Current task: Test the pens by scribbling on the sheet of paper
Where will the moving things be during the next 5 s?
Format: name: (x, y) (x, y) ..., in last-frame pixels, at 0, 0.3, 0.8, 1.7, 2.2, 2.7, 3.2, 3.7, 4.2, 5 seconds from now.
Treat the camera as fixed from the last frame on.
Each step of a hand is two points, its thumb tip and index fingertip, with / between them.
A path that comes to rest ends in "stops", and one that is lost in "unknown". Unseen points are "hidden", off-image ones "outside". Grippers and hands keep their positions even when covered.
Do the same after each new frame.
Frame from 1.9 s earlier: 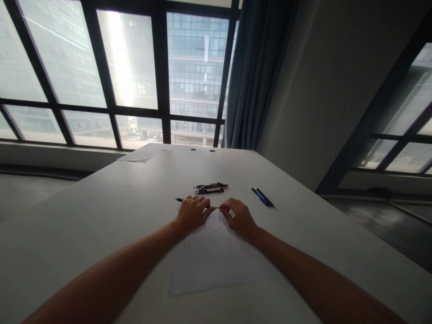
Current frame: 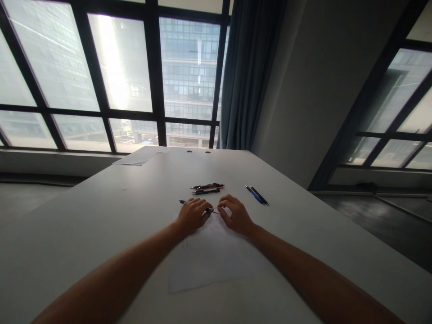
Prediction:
green pen with black grip: (196, 206) (196, 208) (196, 208) (188, 201) (187, 200) (185, 200) (188, 201) (198, 203) stops
thin pen refill: (216, 212) hidden hidden (214, 205) (215, 205) (216, 203) (221, 205) stops
left hand: (211, 210)/(211, 209) (214, 218)/(210, 215) (214, 219)/(211, 217) (207, 206)/(204, 206) (206, 204)/(202, 206) (203, 202)/(200, 204) (203, 205)/(204, 204) (206, 208)/(214, 205) (206, 205)/(208, 205) (202, 207)/(206, 204)
right hand: (220, 207)/(219, 208) (229, 201)/(229, 202) (226, 201)/(226, 203) (223, 207)/(222, 208) (225, 206)/(224, 206) (227, 205)/(227, 206) (227, 207)/(228, 209) (218, 209)/(217, 205) (219, 207)/(218, 205) (228, 208)/(228, 211)

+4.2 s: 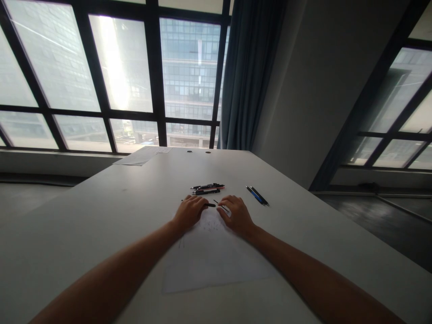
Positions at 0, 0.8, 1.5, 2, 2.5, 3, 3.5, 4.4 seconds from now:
left hand: (206, 205)/(208, 205) (202, 207)/(206, 204) (197, 198)/(202, 197) (198, 198)/(202, 198) (205, 213)/(212, 212) (206, 215)/(213, 215) (206, 212)/(212, 211) (205, 210)/(211, 208)
right hand: (219, 207)/(218, 206) (228, 208)/(228, 211) (233, 200)/(231, 203) (233, 200)/(231, 203) (226, 202)/(223, 201) (223, 209)/(224, 210) (225, 209)/(222, 211) (225, 205)/(223, 208)

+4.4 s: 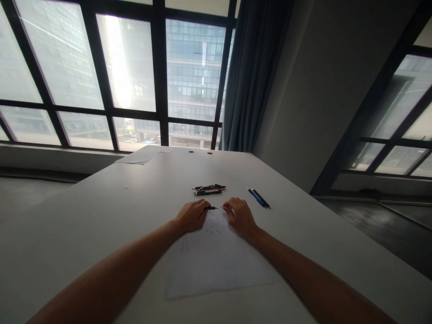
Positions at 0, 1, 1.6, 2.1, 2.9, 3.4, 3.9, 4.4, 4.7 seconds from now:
right hand: (226, 207)/(224, 209) (217, 209)/(218, 210) (231, 206)/(229, 206) (227, 209)/(225, 208) (224, 210)/(220, 209) (223, 211)/(219, 210) (219, 211)/(218, 210) stops

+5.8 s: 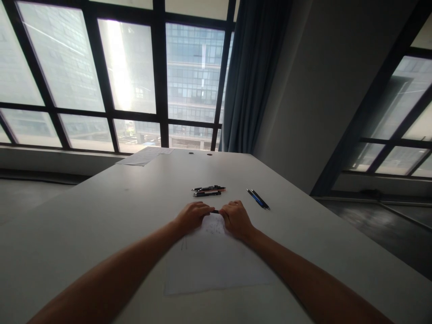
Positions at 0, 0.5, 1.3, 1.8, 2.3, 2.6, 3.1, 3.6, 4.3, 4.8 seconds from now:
green pen with black grip: (207, 212) (214, 210) (226, 219) (229, 213) (247, 202) (240, 206) (235, 209) (233, 209) (231, 205) (263, 184)
left hand: (209, 213)/(216, 210) (214, 216)/(212, 208) (209, 209)/(208, 215) (209, 210)/(210, 215) (210, 219)/(213, 215) (213, 227)/(214, 212) stops
right hand: (220, 208)/(223, 217) (218, 210)/(212, 205) (210, 237)/(220, 225) (211, 230)/(222, 220) (241, 192)/(236, 200) (226, 203)/(228, 205) (222, 214)/(224, 216) (231, 202)/(229, 194) (234, 204)/(226, 197) (259, 186)/(259, 177)

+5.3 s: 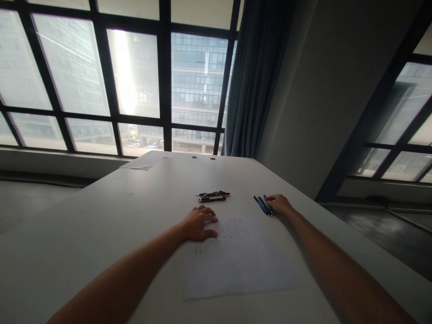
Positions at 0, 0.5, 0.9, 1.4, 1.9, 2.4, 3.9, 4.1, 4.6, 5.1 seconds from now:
blue pen: (261, 205) (259, 200) (252, 199) (253, 203) (258, 202) (264, 201) stops
left hand: (218, 237)/(219, 222) (210, 229)/(213, 219) (205, 201)/(204, 201) (201, 202)/(202, 202) (201, 202)/(203, 203) (201, 202)/(203, 203) (214, 207)/(213, 205) (214, 208)/(212, 206) (209, 205)/(211, 203) (210, 206)/(212, 204)
right hand: (270, 203)/(266, 200) (257, 204)/(257, 199) (247, 201)/(250, 196) (227, 203)/(225, 202) (239, 199)/(238, 198) (234, 197)/(233, 198) (228, 201)/(225, 200) (228, 201)/(226, 201) stops

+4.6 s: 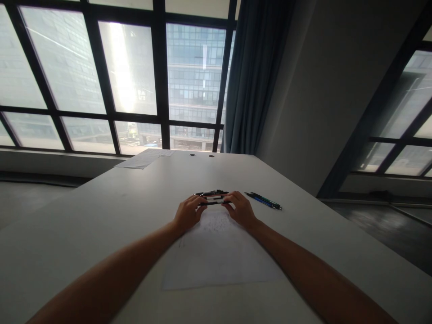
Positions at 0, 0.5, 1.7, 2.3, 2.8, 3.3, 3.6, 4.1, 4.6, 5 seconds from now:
black pen: (213, 203) (213, 204) (201, 204) (203, 205) (205, 206) stops
right hand: (223, 203)/(223, 203) (224, 202)/(225, 204) (215, 208)/(214, 209) (214, 208)/(215, 208) (217, 205)/(219, 211) (215, 210)/(217, 213) (214, 211)/(217, 215) (213, 209)/(216, 211) (214, 209)/(216, 209) (216, 208)/(214, 207)

